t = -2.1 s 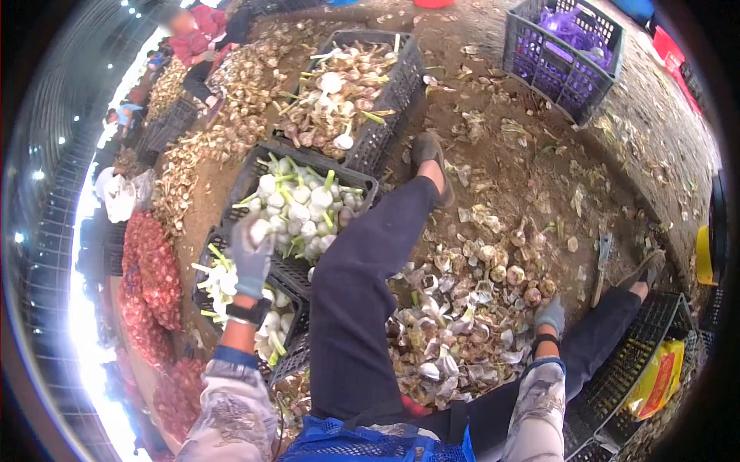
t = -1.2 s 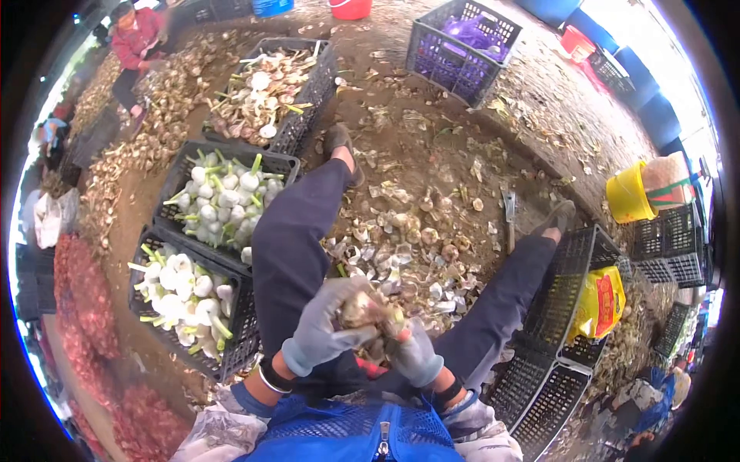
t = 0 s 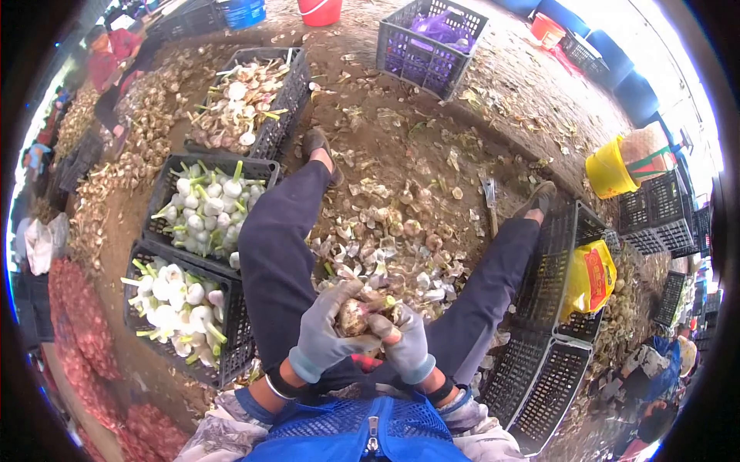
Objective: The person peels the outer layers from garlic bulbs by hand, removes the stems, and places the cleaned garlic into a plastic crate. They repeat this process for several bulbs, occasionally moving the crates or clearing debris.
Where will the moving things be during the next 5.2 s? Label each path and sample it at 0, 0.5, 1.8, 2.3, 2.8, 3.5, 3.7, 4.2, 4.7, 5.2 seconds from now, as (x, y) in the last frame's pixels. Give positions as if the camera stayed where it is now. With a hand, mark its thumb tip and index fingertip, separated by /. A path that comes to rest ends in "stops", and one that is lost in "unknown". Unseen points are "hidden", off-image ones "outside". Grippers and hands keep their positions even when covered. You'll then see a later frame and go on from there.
large garlic bulb with pale stem: (353, 316) (356, 316) (365, 319) (341, 307) (357, 319) (356, 311) (349, 312) (350, 313) (354, 313) (359, 319)
left hand: (378, 342)/(356, 287) (377, 340)/(360, 286) (351, 326)/(373, 306) (336, 319)/(350, 285) (359, 333)/(362, 300) (362, 329)/(356, 293) (367, 323)/(340, 289) (358, 335)/(349, 283) (363, 334)/(345, 294) (354, 328)/(344, 312)
right hand: (374, 314)/(363, 312) (377, 315)/(369, 314) (406, 304)/(392, 298) (417, 317)/(411, 300) (382, 312)/(373, 306) (375, 318)/(383, 310) (371, 317)/(377, 312) (386, 316)/(388, 294) (371, 317)/(380, 295) (394, 295)/(400, 286)

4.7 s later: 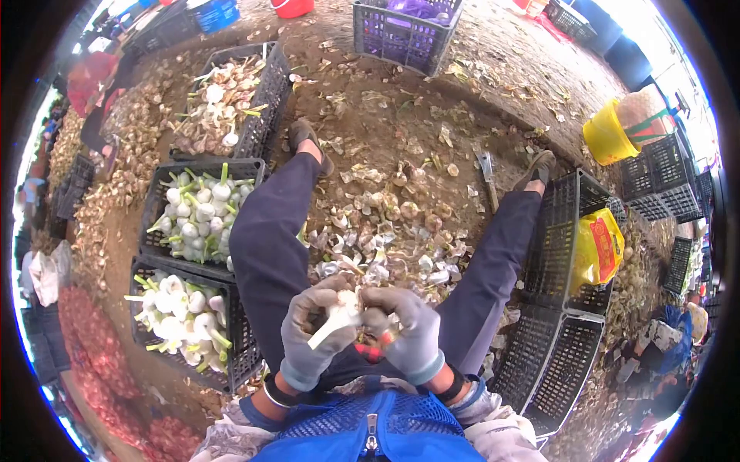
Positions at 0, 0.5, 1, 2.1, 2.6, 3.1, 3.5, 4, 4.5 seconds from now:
large garlic bulb with pale stem: (345, 311) (350, 317) (343, 301) (194, 180) hidden hidden hidden hidden hidden
garlic bulb with green stem: (409, 209) (409, 209) (409, 209) (409, 204) (382, 228) (362, 280) (361, 295) (360, 305) (351, 302)
left hand: (355, 333)/(332, 292) (345, 328)/(332, 311) (324, 302)/(325, 293) (184, 195)/(176, 185) (370, 234)/(352, 203) (376, 295)/(361, 257) (378, 315)/(358, 275) (372, 327)/(354, 281) (367, 323)/(347, 279)
right hand: (362, 314)/(369, 290) (388, 287)/(393, 277) (380, 288)/(386, 278) (416, 220)/(413, 205) (401, 219)/(399, 207) (393, 274)/(385, 260) (385, 294)/(378, 282) (384, 307)/(378, 296) (374, 316)/(374, 308)

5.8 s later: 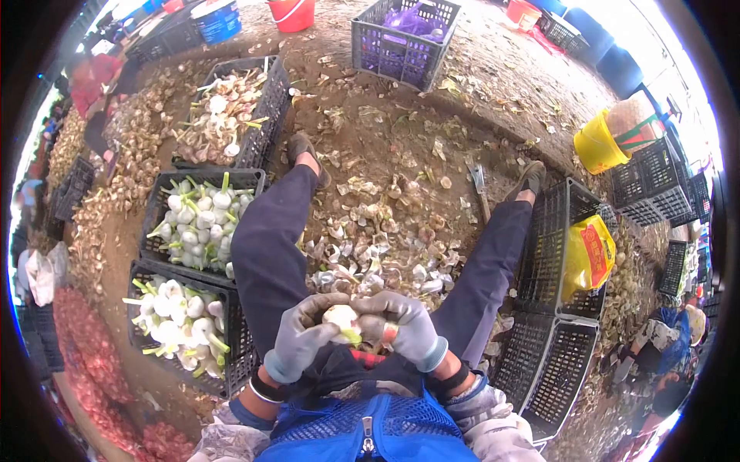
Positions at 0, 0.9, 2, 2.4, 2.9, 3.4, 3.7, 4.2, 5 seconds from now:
garlic bulb with green stem: (340, 319) (341, 312) (362, 323) (366, 320) (402, 302) (245, 211) hidden hidden hidden
garlic bulb with slender stem: (425, 233) (425, 233) (425, 233) (425, 233) (425, 233) (425, 233) (429, 228) (372, 276) (358, 309)
left hand: (335, 324)/(343, 300) (346, 317)/(340, 292) (349, 319)/(345, 310) (304, 292)/(314, 291) (284, 279)/(288, 285) (260, 212)/(241, 190) (235, 189)/(213, 171) (384, 288)/(372, 246) (339, 288)/(370, 287)
right hand: (361, 322)/(357, 304) (363, 328)/(360, 306) (358, 338)/(362, 301) (385, 336)/(364, 293) (432, 296)/(382, 284) (424, 242)/(431, 227) (423, 229)/(427, 223) (394, 264)/(384, 251) (375, 306)/(370, 298)

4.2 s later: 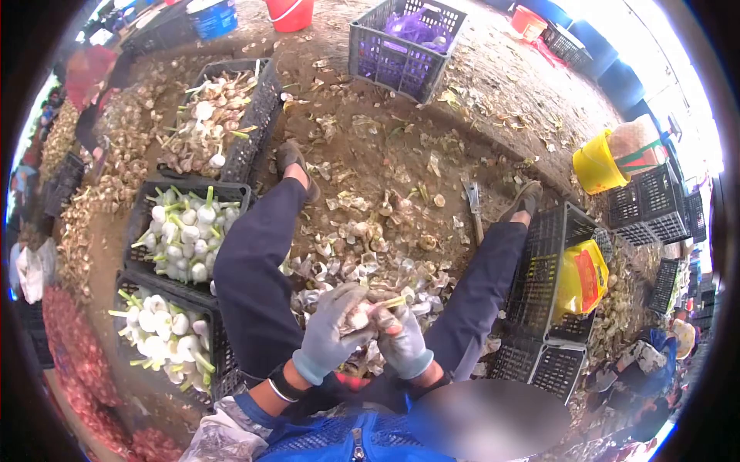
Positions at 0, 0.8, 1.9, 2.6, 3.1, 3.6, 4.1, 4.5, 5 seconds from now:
garlic bulb with slender stem: (358, 315) (343, 353) (310, 366) (320, 363) (316, 358) (198, 255) hidden hidden hidden
garlic bulb with short stem: hidden hidden hidden hidden hidden hidden (425, 234) (356, 292) (347, 329)
left hand: (370, 331)/(360, 291) (323, 338)/(356, 333) (303, 383)/(317, 338) (351, 394)/(320, 337) (285, 329)/(305, 353) (191, 244)/(186, 237) (296, 231)/(302, 216) (369, 314)/(354, 271) (366, 349)/(346, 309)
right hand: (381, 312)/(371, 293) (360, 354)/(356, 346) (379, 352)/(377, 330) (335, 379)/(338, 357) (348, 357)/(351, 350) (414, 321)/(411, 308) (418, 238)/(420, 233) (396, 291)/(382, 271) (372, 327)/(359, 310)

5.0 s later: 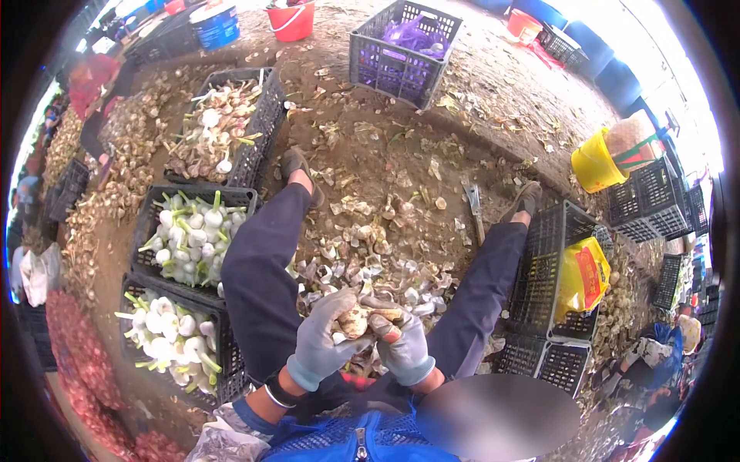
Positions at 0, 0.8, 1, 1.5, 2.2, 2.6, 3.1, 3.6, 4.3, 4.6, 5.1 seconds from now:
garlic bulb with short stem: (353, 321) (343, 342) (342, 325) (337, 333) (339, 337) (342, 345) (337, 337) (330, 330) (329, 328) (327, 325) (325, 322)
left hand: (371, 340)/(351, 301) (332, 342)/(354, 319) (336, 335)/(341, 304) (340, 344)/(337, 311) (339, 353)/(331, 313) (346, 364)/(339, 321) (342, 353)/(328, 318) (336, 345)/(320, 320) (331, 344)/(323, 329) (330, 341)/(322, 325) (319, 334)/(313, 319)
right hand: (376, 318)/(364, 302) (376, 328)/(372, 319) (370, 344)/(362, 331) (351, 355)/(354, 321) (384, 327)/(373, 323) (355, 347)/(352, 320) (353, 345)/(361, 337) (345, 347)/(358, 330) (343, 340)/(351, 332) (343, 338)/(356, 330) (352, 331)/(361, 323)

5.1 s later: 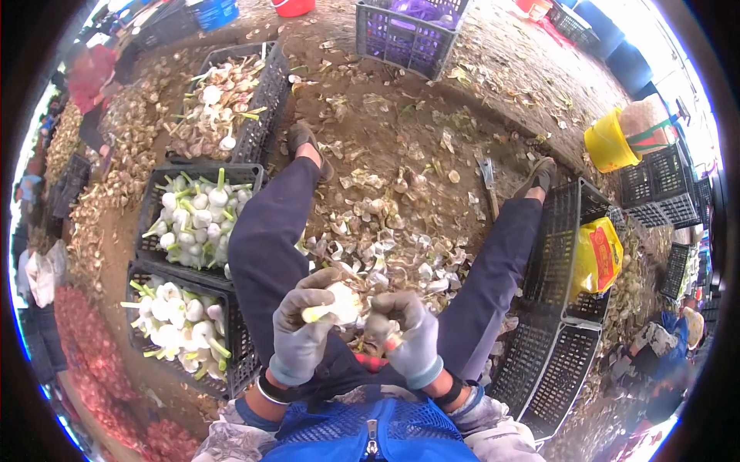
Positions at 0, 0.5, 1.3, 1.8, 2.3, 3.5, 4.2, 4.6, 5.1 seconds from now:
garlic bulb with short stem: (341, 304) (343, 311) (349, 298) (326, 286) (188, 210) hidden hidden hidden hidden
small garlic bulb with green stem: hidden hidden hidden hidden (395, 206) (358, 316) (358, 328) (350, 321) (343, 322)
left hand: (335, 318)/(328, 301) (330, 318)/(330, 301) (319, 272)/(348, 276) (299, 253)/(312, 277) (170, 206)/(165, 196) (367, 318)/(360, 285) (352, 322)/(372, 308) (370, 333)/(356, 300) (337, 330)/(343, 311)
right hand: (370, 313)/(379, 304) (370, 309)/(359, 300) (336, 291)/(344, 274) (332, 288)/(336, 262) (390, 221)/(397, 208) (378, 331)/(376, 312) (385, 333)/(376, 329) (378, 332)/(374, 324) (411, 311)/(403, 293)

